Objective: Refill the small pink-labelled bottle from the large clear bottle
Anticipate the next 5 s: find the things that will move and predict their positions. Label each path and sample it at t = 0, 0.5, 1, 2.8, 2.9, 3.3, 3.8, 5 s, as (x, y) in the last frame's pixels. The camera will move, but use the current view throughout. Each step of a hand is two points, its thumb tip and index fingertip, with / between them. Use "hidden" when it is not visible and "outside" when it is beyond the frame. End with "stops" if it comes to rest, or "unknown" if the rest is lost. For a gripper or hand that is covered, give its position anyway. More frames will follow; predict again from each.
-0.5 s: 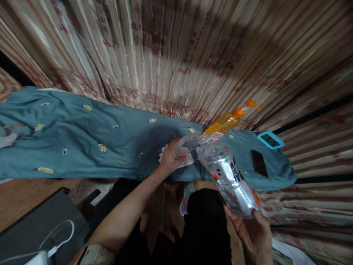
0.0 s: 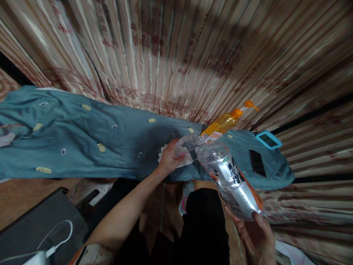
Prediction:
large clear bottle with silver label: (231, 180) (234, 182) (237, 187) (243, 191) (244, 192) (244, 192) (245, 192) (247, 194)
right hand: (253, 208)/(244, 194) (255, 218)/(249, 201) (259, 223)/(254, 205) (269, 237)/(259, 201) (271, 239)/(258, 208) (274, 242)/(261, 207) (275, 245)/(261, 205) (279, 242)/(268, 204)

